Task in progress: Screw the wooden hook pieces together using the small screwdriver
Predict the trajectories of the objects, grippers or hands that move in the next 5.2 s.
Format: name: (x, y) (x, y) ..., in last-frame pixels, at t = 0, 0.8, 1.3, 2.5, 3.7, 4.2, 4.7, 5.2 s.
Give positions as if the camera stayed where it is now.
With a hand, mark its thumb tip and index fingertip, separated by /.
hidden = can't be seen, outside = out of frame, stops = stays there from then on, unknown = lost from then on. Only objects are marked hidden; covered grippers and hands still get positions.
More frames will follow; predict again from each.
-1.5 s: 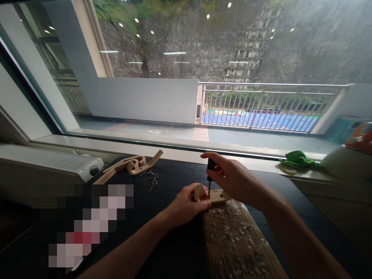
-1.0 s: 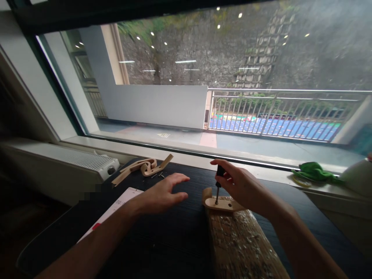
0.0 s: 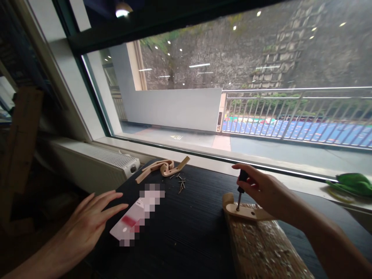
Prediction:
left hand: (106, 219)/(127, 208) (156, 174)/(166, 167) (238, 216)/(236, 206) (240, 214)/(236, 206) stops
right hand: (238, 181)/(232, 169) (239, 181)/(231, 169) (242, 183)/(231, 168) (245, 185)/(234, 173) stops

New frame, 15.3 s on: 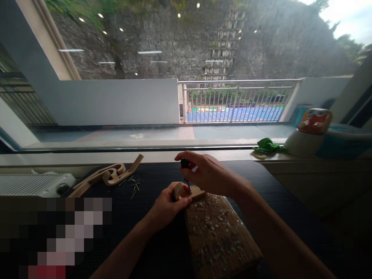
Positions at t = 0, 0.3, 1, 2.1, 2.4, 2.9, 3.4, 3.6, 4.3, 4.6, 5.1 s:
right hand: (184, 170)/(176, 162) (185, 169)/(177, 164) (184, 170)/(177, 165) (184, 167)/(183, 166) (183, 166)/(185, 167) (183, 168)/(185, 168) (184, 169)/(184, 166) (185, 168)/(185, 168) stops

